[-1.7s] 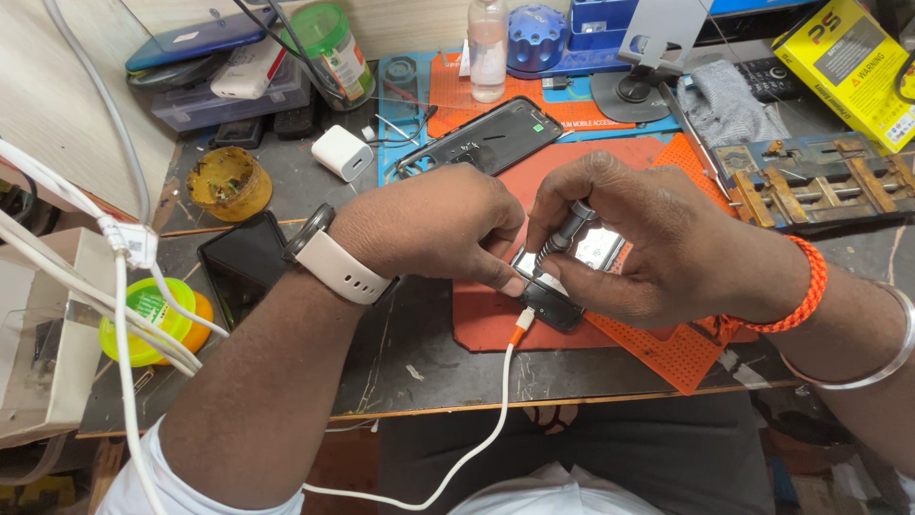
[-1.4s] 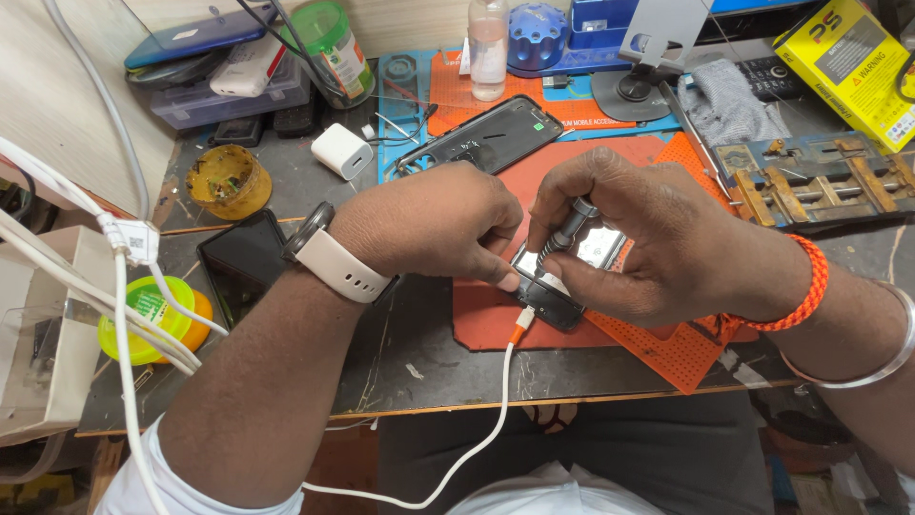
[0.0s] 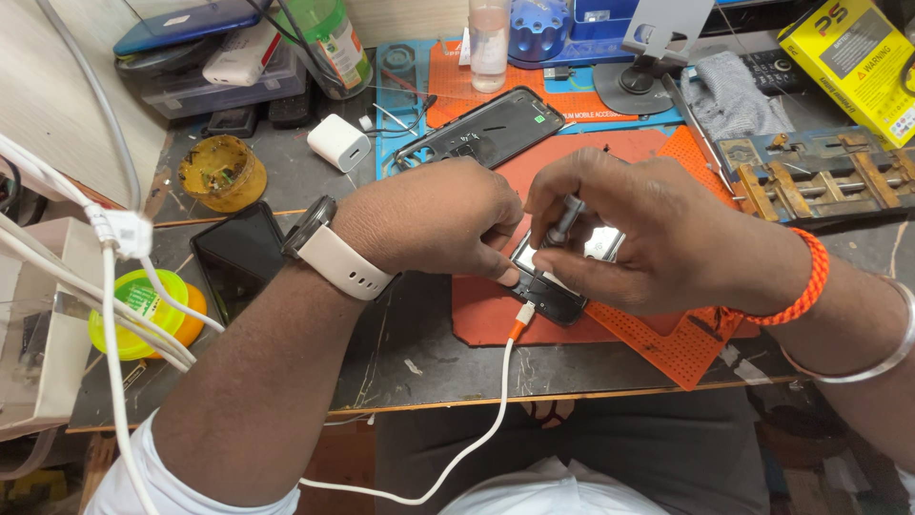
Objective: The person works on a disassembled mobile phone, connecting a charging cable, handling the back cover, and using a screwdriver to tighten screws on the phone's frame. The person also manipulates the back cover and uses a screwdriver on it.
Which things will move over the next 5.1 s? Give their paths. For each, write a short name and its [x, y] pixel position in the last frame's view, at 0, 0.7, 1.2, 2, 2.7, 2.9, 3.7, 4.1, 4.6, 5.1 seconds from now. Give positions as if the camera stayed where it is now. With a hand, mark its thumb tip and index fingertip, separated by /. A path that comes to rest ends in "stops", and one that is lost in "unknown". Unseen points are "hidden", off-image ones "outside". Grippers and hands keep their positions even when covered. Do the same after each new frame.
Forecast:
silver precision screwdriver: [563, 225] [538, 267] [538, 264] [536, 261] [536, 258] [540, 257] [543, 305] [550, 317] [610, 155] [597, 128]
opened phone with exposed battery: [575, 260] [560, 229] [565, 227] [564, 238] [555, 237] [558, 235] [548, 228] [551, 227] [556, 246] [565, 245]
left hand: [507, 287]/[473, 251] [504, 289]/[479, 247] [494, 275]/[476, 246] [497, 285]/[470, 244] [499, 285]/[470, 239] [495, 285]/[467, 240] [485, 280]/[467, 237] [484, 278]/[463, 235] [480, 252]/[453, 217] [492, 277]/[464, 234]
right hand: [548, 265]/[538, 207] [536, 310]/[495, 247] [536, 308]/[505, 256] [539, 294]/[511, 249] [534, 305]/[516, 242] [534, 296]/[513, 244] [557, 329]/[528, 305] [583, 329]/[529, 296] [599, 145]/[586, 162] [589, 146]/[598, 100]

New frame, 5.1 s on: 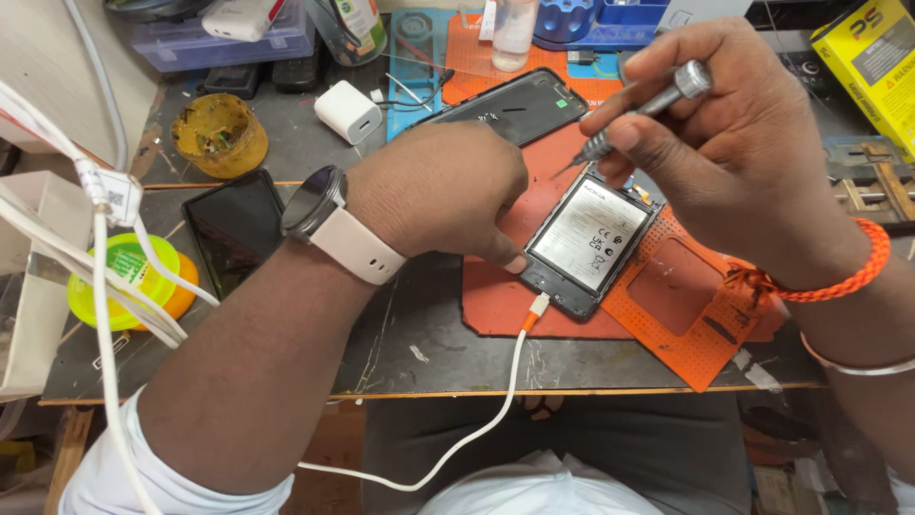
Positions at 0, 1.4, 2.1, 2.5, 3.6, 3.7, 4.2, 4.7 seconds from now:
silver precision screwdriver: [639, 113] [583, 76] [600, 72] [605, 72] [655, 41] [659, 41] [658, 52] [648, 194]
left hand: [507, 266]/[480, 219] [490, 107]/[483, 75] [501, 110]/[500, 91] [499, 109]/[505, 91] [530, 75]/[523, 81] [532, 80]/[524, 84] [539, 93]/[532, 95] [515, 247]/[496, 217]
right hand: [628, 132]/[643, 83] [586, 91]/[582, 67] [610, 86]/[602, 63] [611, 88]/[603, 63] [676, 45]/[670, 21] [677, 45]/[671, 20] [671, 56]/[672, 16] [649, 195]/[651, 143]

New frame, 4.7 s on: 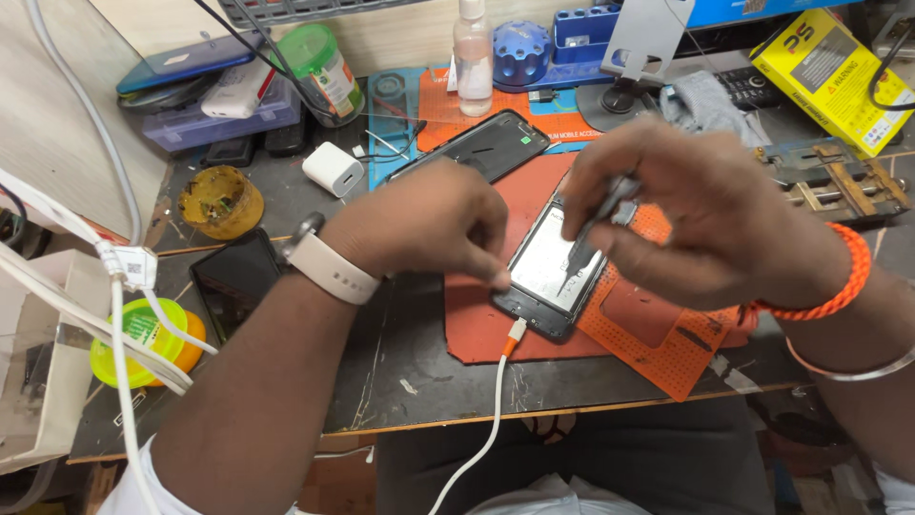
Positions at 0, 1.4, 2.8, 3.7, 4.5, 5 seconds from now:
silver precision screwdriver: [598, 226] [546, 257] [543, 261] [550, 259] [615, 120] [612, 122]
left hand: [498, 279]/[479, 253] [452, 144]/[427, 140] [461, 171]/[464, 164] [481, 148]/[477, 150] [501, 130]/[515, 152] [502, 127]/[512, 151]
right hand: [600, 226]/[592, 182] [558, 286]/[509, 224] [549, 301]/[502, 240] [559, 290]/[520, 232] [582, 143]/[635, 105] [575, 146]/[631, 104]

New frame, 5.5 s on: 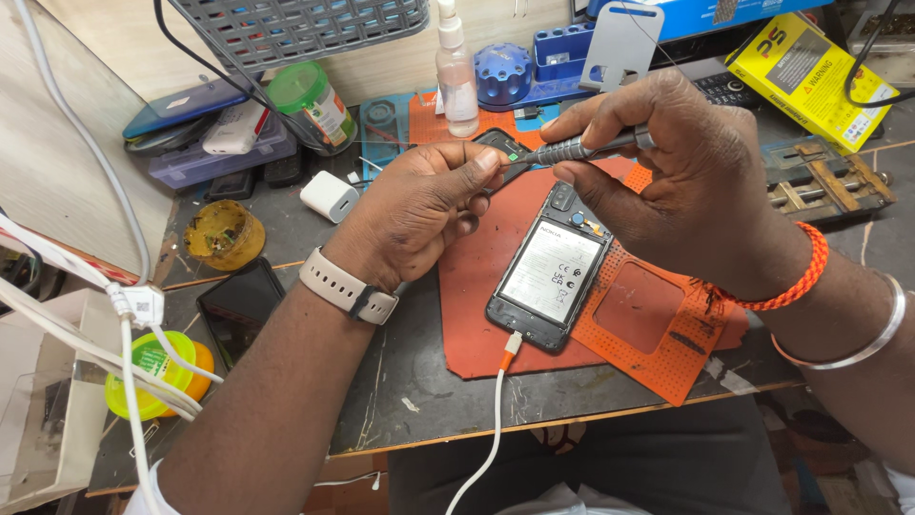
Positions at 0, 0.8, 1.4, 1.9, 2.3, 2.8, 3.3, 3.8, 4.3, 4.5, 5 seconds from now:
silver precision screwdriver: [583, 147] [579, 279] [575, 284] [577, 311] [572, 302] [570, 300] [575, 287] [579, 292] [573, 290] [580, 284] [575, 296]
left hand: [490, 151]/[504, 172] [518, 235]/[492, 229] [520, 248]/[493, 233] [516, 223]/[492, 217] [447, 152]/[428, 166] [437, 192]/[433, 191] [440, 200]/[430, 205] [429, 202]/[423, 212] [430, 183]/[417, 185] [436, 172]/[423, 178] [471, 177]/[461, 155]
right hand: [557, 173]/[603, 136] [605, 307]/[563, 293] [601, 309]/[560, 298] [598, 341]/[563, 297] [583, 340]/[557, 302] [581, 328]/[532, 289] [576, 328]/[544, 280] [582, 335]/[551, 293] [590, 328]/[544, 279] [588, 326]/[558, 281] [579, 331]/[550, 296]

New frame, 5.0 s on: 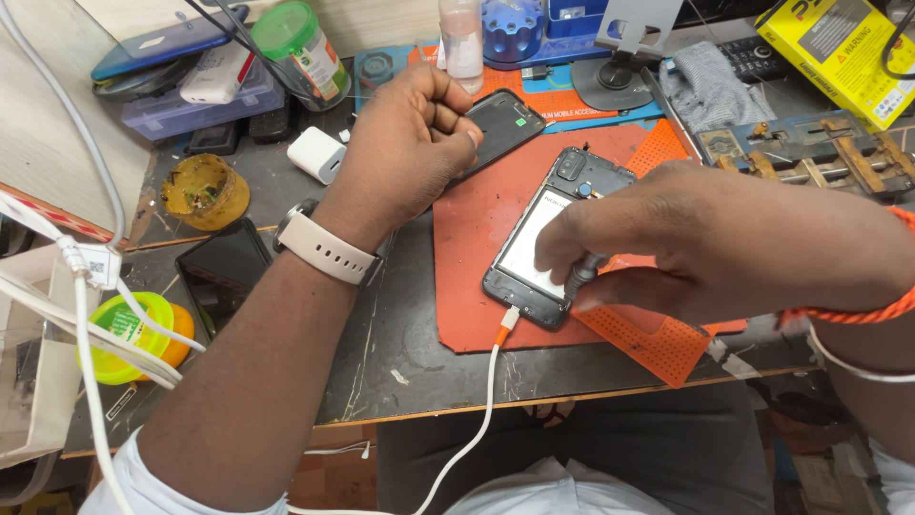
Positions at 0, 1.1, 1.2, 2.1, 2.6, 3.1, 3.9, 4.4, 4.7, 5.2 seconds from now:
silver precision screwdriver: [585, 269] [639, 73] [639, 73] [579, 159] [522, 220] [502, 253] [490, 246] [488, 234] [485, 245] [487, 254]
black phone back cover: [495, 129] [495, 129] [495, 129] [495, 129] [495, 129] [495, 129] [495, 129] [495, 129] [495, 129] [471, 137]
left hand: [474, 137]/[464, 112] [515, 143]/[507, 89] [516, 143]/[508, 89] [451, 85]/[440, 49] [462, 80]/[447, 68] [435, 79]/[417, 66] [440, 85]/[422, 74] [441, 88]/[425, 76] [439, 90]/[424, 78] [473, 137]/[429, 91]
right hand: [587, 306]/[558, 268] [615, 102]/[639, 44] [616, 102]/[638, 46] [555, 204]/[547, 97] [514, 260]/[487, 188] [512, 293]/[471, 221] [494, 289]/[443, 205] [484, 282]/[442, 205] [482, 286]/[438, 221] [497, 300]/[451, 231]

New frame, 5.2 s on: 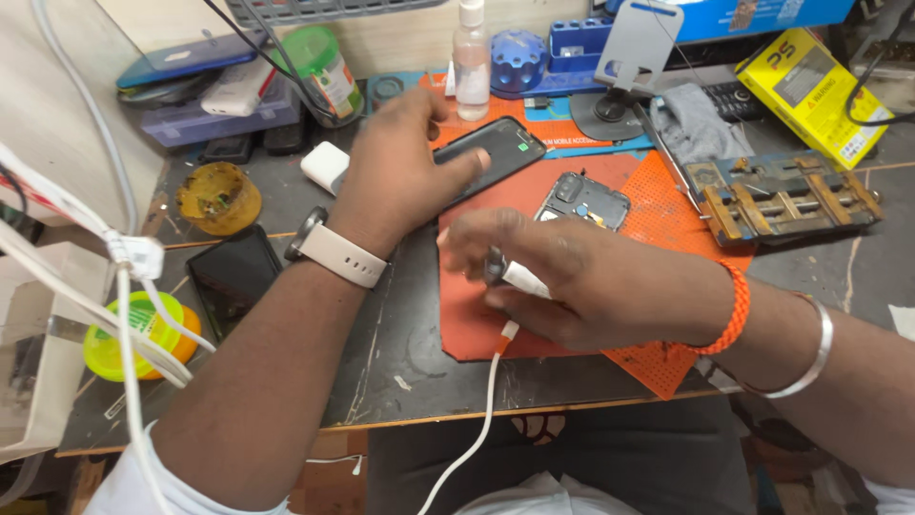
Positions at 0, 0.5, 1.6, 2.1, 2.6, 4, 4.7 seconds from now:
silver precision screwdriver: [495, 267] [670, 74] [600, 138] [602, 136] [573, 124] [583, 125] [581, 125]
opened phone with exposed battery: [550, 257] [550, 257] [533, 286] [523, 308] stops
black phone back cover: [482, 159] [485, 151] [494, 158] [524, 184] [519, 189] [530, 193] [530, 193]
left hand: [480, 159]/[440, 115] [481, 206]/[440, 135] [487, 213]/[456, 119] [508, 241]/[496, 134] [506, 237]/[504, 133] [513, 191]/[515, 176] [512, 182]/[516, 172]
right hand: [503, 312]/[463, 245] [642, 100]/[669, 13] [574, 169]/[581, 99] [579, 184]/[580, 77] [556, 145]/[569, 88] [567, 148]/[584, 87] [566, 149]/[585, 90]

